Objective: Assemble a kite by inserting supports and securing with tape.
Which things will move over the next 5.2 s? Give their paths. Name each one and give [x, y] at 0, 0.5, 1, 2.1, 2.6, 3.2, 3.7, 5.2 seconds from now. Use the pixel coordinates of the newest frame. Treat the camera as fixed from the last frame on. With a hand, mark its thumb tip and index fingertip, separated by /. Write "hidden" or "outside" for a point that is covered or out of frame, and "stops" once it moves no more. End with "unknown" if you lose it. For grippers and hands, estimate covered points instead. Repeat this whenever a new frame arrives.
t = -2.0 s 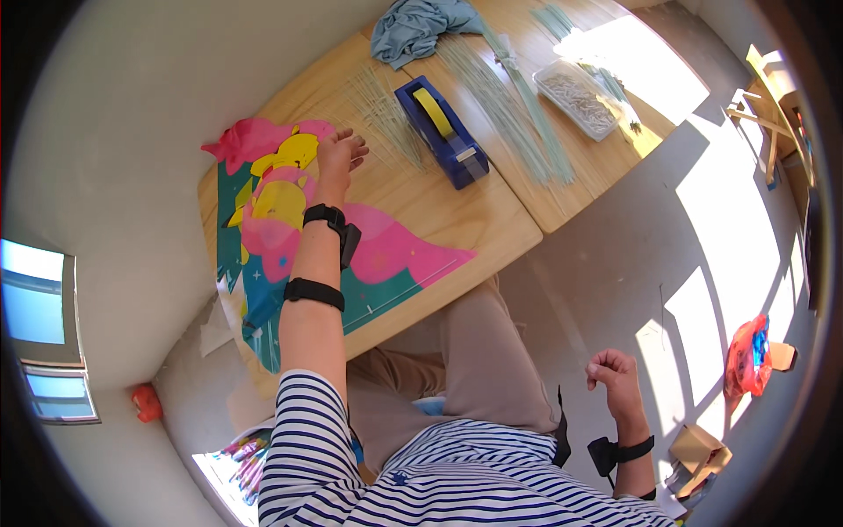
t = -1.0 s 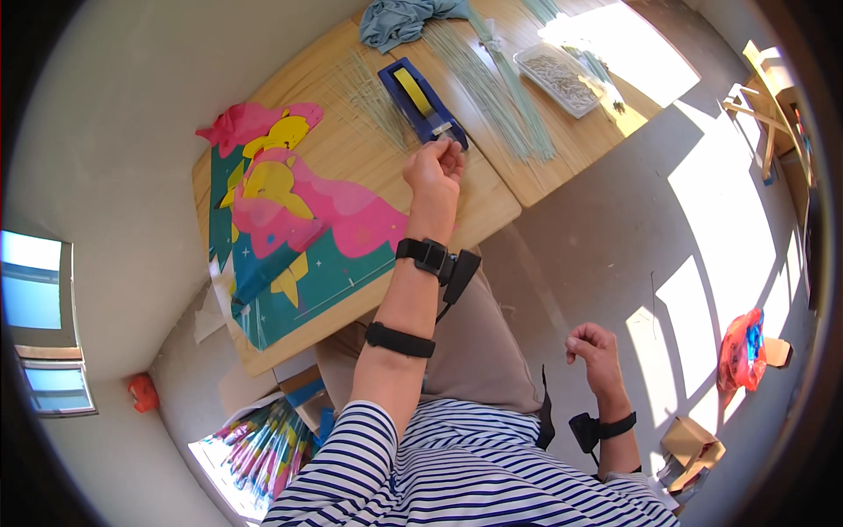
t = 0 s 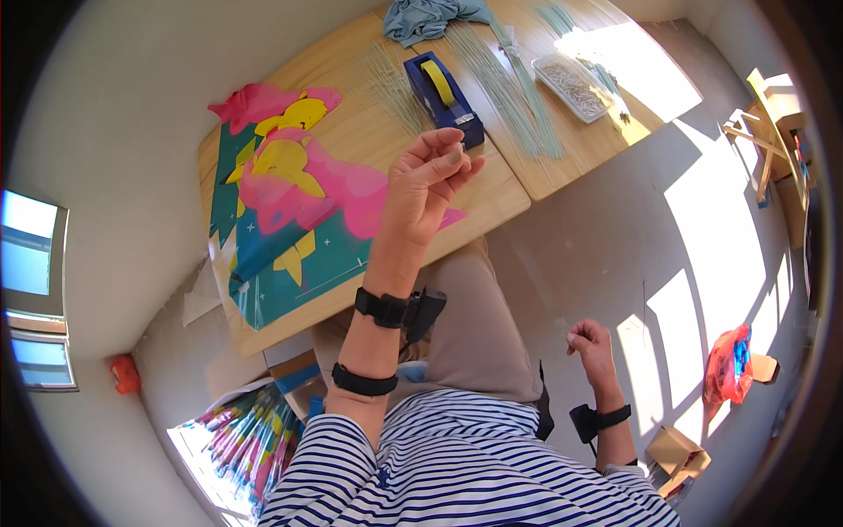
long strip of clear tape: [524, 257] [385, 302] [335, 341] [336, 279] [360, 264] [368, 259] [370, 259] [375, 257]
left hand: [456, 150]/[453, 139] [253, 276]/[247, 271] [234, 358]/[227, 352] [239, 322]/[234, 318] [267, 309]/[262, 306] [280, 304]/[275, 302] [285, 301]/[280, 299] [300, 295]/[292, 291]
right hand: [570, 336]/[571, 338] [535, 326]/[538, 323] [488, 293]/[484, 287] [450, 208]/[454, 207] [464, 197]/[465, 189] [465, 193]/[465, 191] [469, 194]/[468, 193] [475, 195]/[472, 189]

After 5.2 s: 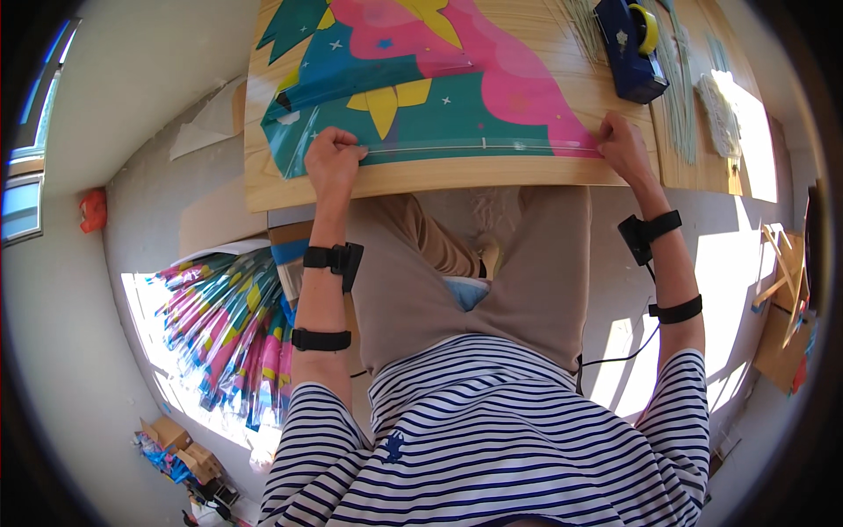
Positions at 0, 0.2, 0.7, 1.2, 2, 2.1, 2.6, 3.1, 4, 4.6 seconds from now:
left hand: [361, 151]/[351, 143] [363, 151]/[352, 143] [361, 152]/[352, 143] [362, 153]/[353, 144] [362, 155]/[354, 146] [362, 155]/[354, 146] [364, 154]/[352, 148] [356, 161]/[346, 153] [402, 207]/[386, 153] [404, 204]/[389, 152]
right hand: [606, 142]/[606, 135] [607, 142]/[606, 135] [607, 142]/[606, 136] [606, 143]/[604, 135] [606, 143]/[606, 135] [606, 143]/[606, 135] [607, 143]/[606, 136] [606, 142]/[606, 134] [609, 145]/[618, 141] [452, 138]/[451, 134]

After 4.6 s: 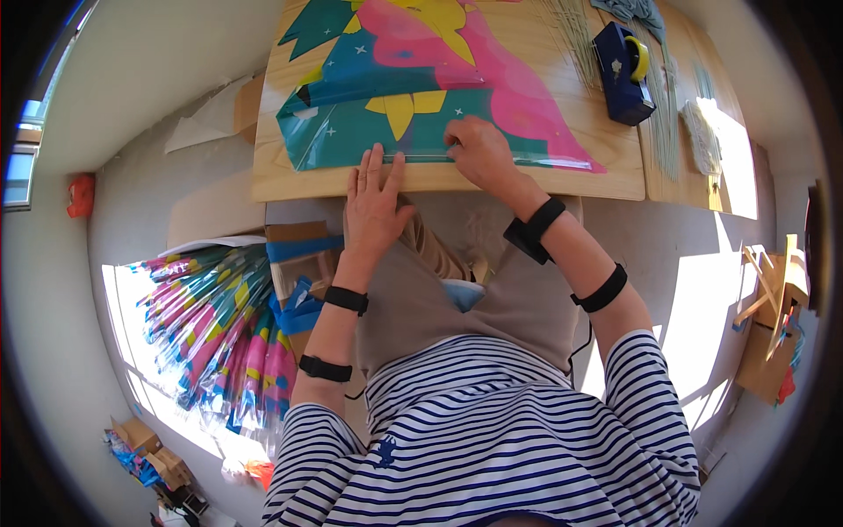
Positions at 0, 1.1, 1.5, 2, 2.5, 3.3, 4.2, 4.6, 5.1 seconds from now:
left hand: [409, 207]/[401, 155] [379, 148]/[371, 145] [380, 158]/[376, 156] [380, 160]/[374, 155] [373, 159]/[369, 155] [372, 159]/[373, 153] [371, 159]/[371, 154] [421, 160]/[420, 155] [416, 160]/[413, 155]
right hand: [460, 148]/[459, 143] [455, 152]/[450, 152] [451, 153]/[449, 151] [490, 157]/[487, 155] [528, 159]/[527, 156] [427, 145]/[424, 143] [508, 151]/[504, 150] [513, 159]/[506, 152] [606, 160]/[605, 159]

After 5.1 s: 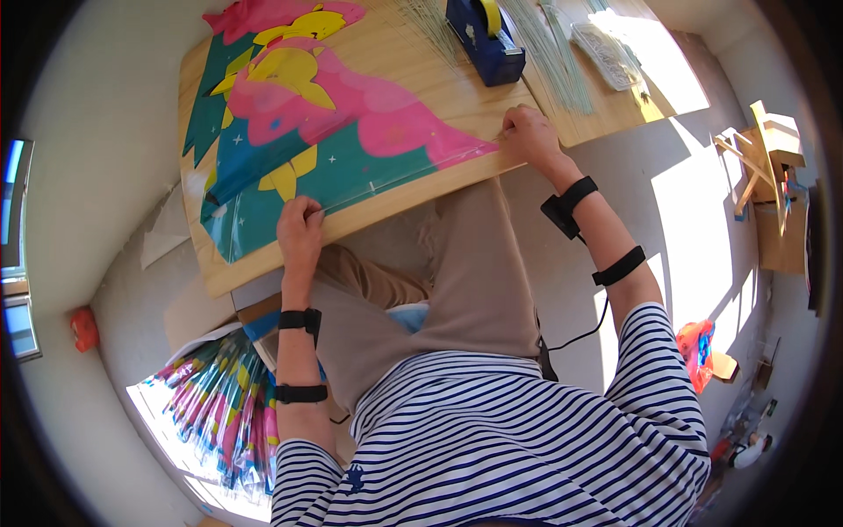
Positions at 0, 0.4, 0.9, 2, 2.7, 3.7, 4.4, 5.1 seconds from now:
short piece of clear tape: hidden hidden [512, 55] [516, 73] [404, 133] [356, 180] [365, 183] [375, 184]
left hand: [320, 214]/[315, 211] [318, 215]/[314, 212] [319, 216]/[314, 213] [320, 215]/[316, 213] [338, 235]/[332, 230] [385, 245]/[379, 229] [390, 235]/[383, 215] [392, 233]/[384, 211]
right hand: [506, 128]/[506, 128] [514, 45]/[513, 47] [517, 47]/[516, 49] [516, 73]/[514, 75] [414, 126]/[417, 127] [371, 171]/[372, 172] [372, 172]/[373, 171] [366, 148]/[366, 143]

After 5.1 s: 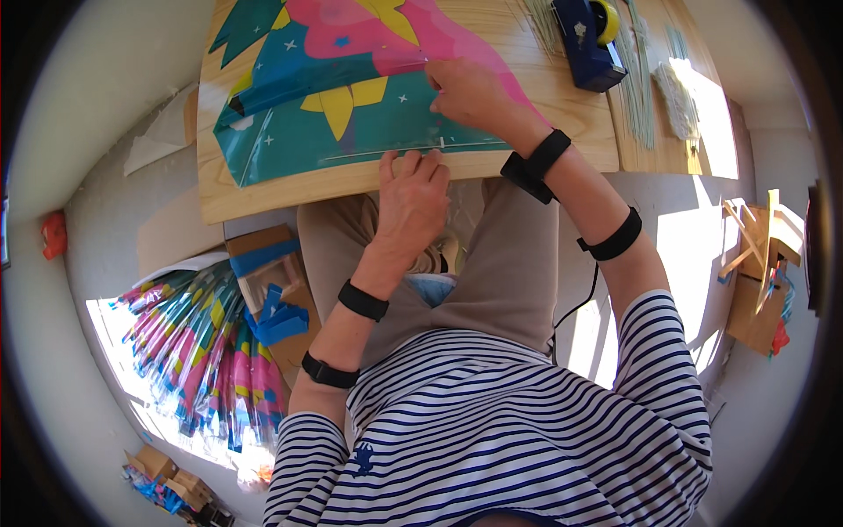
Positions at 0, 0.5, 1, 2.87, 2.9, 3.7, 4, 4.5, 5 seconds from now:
short piece of clear tape: hidden hidden hidden [601, 80] [601, 80] [603, 98] [521, 99] [434, 118] [438, 132]
left hand: [442, 198]/[443, 172] [437, 201]/[441, 171] [435, 199]/[435, 170] [431, 205]/[430, 184] [432, 204]/[432, 184] [438, 204]/[435, 185] [439, 218]/[435, 199] [457, 220]/[452, 201] [460, 213]/[456, 195]
right hand: [439, 100]/[441, 95] [433, 130]/[437, 123] [565, 60]/[574, 60] [612, 87]/[604, 85] [612, 87]/[605, 85] [605, 102]/[602, 101] [525, 100]/[526, 97] [458, 122]/[455, 123] [453, 122]/[449, 124]

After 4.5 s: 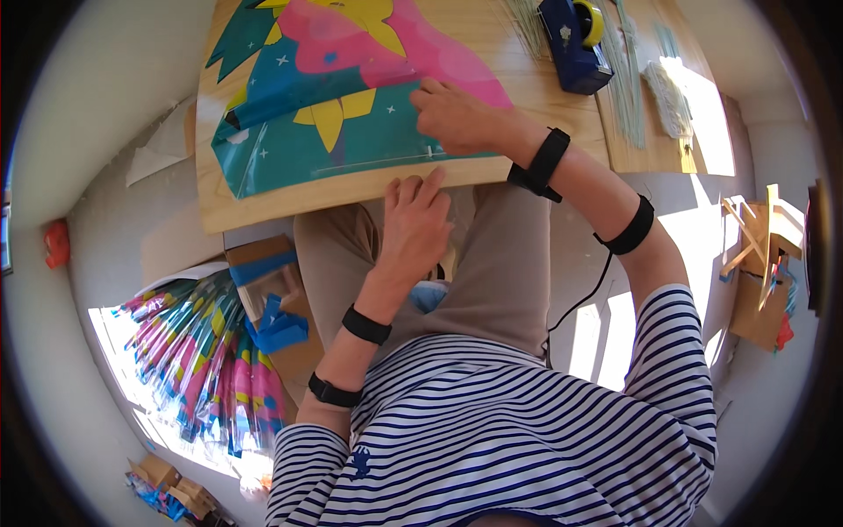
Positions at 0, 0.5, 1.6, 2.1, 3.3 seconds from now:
short piece of clear tape: [423, 126] [428, 141] [434, 149] [441, 153] [435, 148]

